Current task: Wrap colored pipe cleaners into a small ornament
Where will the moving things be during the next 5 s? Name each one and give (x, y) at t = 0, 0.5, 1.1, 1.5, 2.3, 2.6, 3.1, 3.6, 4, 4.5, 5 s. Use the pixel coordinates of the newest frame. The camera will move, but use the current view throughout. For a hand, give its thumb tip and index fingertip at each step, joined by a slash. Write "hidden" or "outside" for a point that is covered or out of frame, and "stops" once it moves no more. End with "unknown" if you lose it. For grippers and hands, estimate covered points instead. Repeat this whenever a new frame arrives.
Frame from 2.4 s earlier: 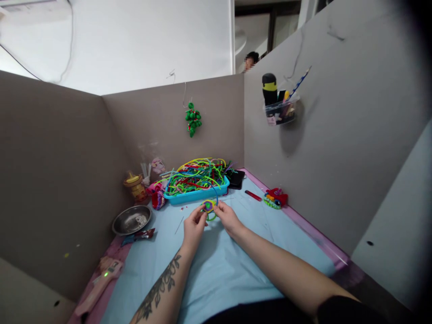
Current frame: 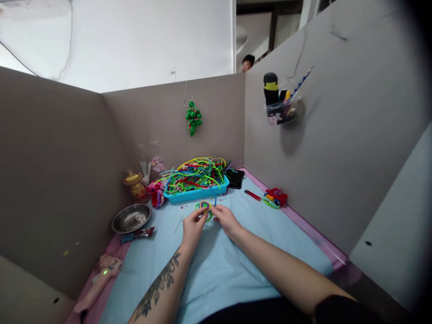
left hand: (207, 213)/(207, 209) (208, 214)/(207, 210) (201, 209)/(199, 204) (205, 213)/(204, 207) (204, 211)/(202, 205) (206, 211)/(204, 206) (204, 211)/(202, 205) (202, 210)/(200, 205) (204, 211)/(202, 206) stops
right hand: (211, 206)/(214, 213) (221, 205)/(215, 199) (222, 201)/(219, 199) (218, 207)/(214, 204) (206, 225)/(213, 196) (206, 218)/(218, 195) (212, 211)/(220, 195) (205, 228)/(204, 211) (213, 213)/(212, 211) (212, 210)/(212, 211) (213, 209)/(215, 204)

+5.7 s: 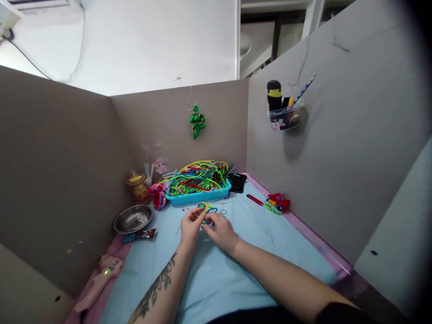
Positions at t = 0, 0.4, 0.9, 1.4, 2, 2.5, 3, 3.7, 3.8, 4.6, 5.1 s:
left hand: (206, 214)/(202, 210) (206, 213)/(202, 210) (204, 212)/(201, 208) (209, 215)/(205, 211) (207, 215)/(206, 210) (209, 215)/(205, 206) (208, 214)/(201, 203) (198, 209)/(193, 204) (198, 209)/(193, 203) (206, 212)/(202, 206) (203, 211)/(200, 203)
right hand: (205, 225)/(204, 223) (201, 239)/(198, 242) (222, 212)/(219, 209) (214, 214)/(210, 214) (214, 213)/(211, 214) (213, 214)/(212, 217) (214, 215)/(212, 214) (227, 202)/(226, 199) (229, 198)/(223, 196) (210, 217)/(210, 218) (211, 213)/(213, 213)

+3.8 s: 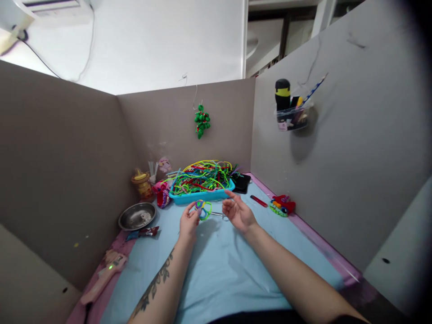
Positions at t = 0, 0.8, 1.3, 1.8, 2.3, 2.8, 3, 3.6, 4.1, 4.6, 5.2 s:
multicolored pipe cleaner ornament: (203, 210) (210, 213) (211, 209) (215, 210) (209, 215) (210, 211) (210, 212) (212, 216) (215, 220) (217, 211) (213, 217)
left hand: (202, 208)/(197, 203) (210, 211)/(205, 206) (207, 210)/(204, 203) (209, 212)/(206, 207) (206, 210)/(202, 205) (212, 214)/(205, 205) (212, 214)/(206, 206) (210, 213)/(204, 207) (214, 216)/(209, 208) (213, 217)/(210, 205) (212, 214)/(212, 210)
right hand: (233, 198)/(228, 196) (213, 217)/(214, 218) (215, 213)/(217, 213) (220, 208)/(223, 213) (217, 211)/(218, 212) (214, 215)/(213, 218) (214, 215)/(214, 219) (215, 214)/(216, 213) (217, 212)/(217, 214) (222, 206)/(221, 210) (217, 213)/(218, 207)

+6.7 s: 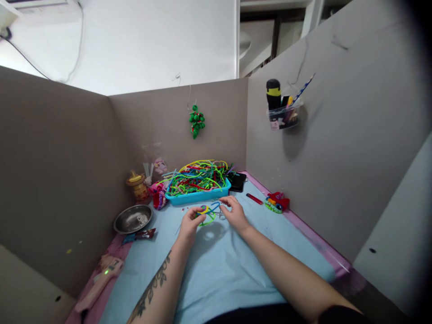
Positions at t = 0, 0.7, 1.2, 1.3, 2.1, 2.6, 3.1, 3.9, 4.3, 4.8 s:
right hand: (222, 205)/(219, 201) (219, 207)/(218, 207) (213, 211)/(215, 211) (212, 213)/(214, 211) (210, 215)/(213, 202) (207, 223)/(207, 226) (213, 211)/(212, 209) (213, 211)/(212, 214) (211, 212)/(211, 216) (210, 220)/(206, 216)

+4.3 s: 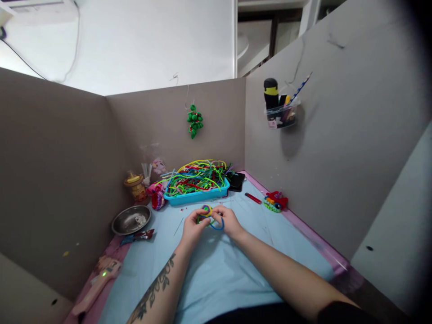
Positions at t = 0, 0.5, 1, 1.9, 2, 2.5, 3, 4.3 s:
left hand: (210, 219)/(207, 213) (202, 211)/(200, 208) (205, 214)/(205, 212) (208, 216)/(207, 213) (207, 216)/(206, 212) (206, 215)/(203, 205) (208, 217)/(207, 209) (207, 217)/(201, 211)
right hand: (211, 212)/(210, 216) (210, 220)/(205, 216) (218, 203)/(216, 204) (211, 211)/(213, 217) (211, 211)/(213, 217) (214, 207)/(214, 211) (211, 213)/(211, 215) (217, 211)/(214, 209)

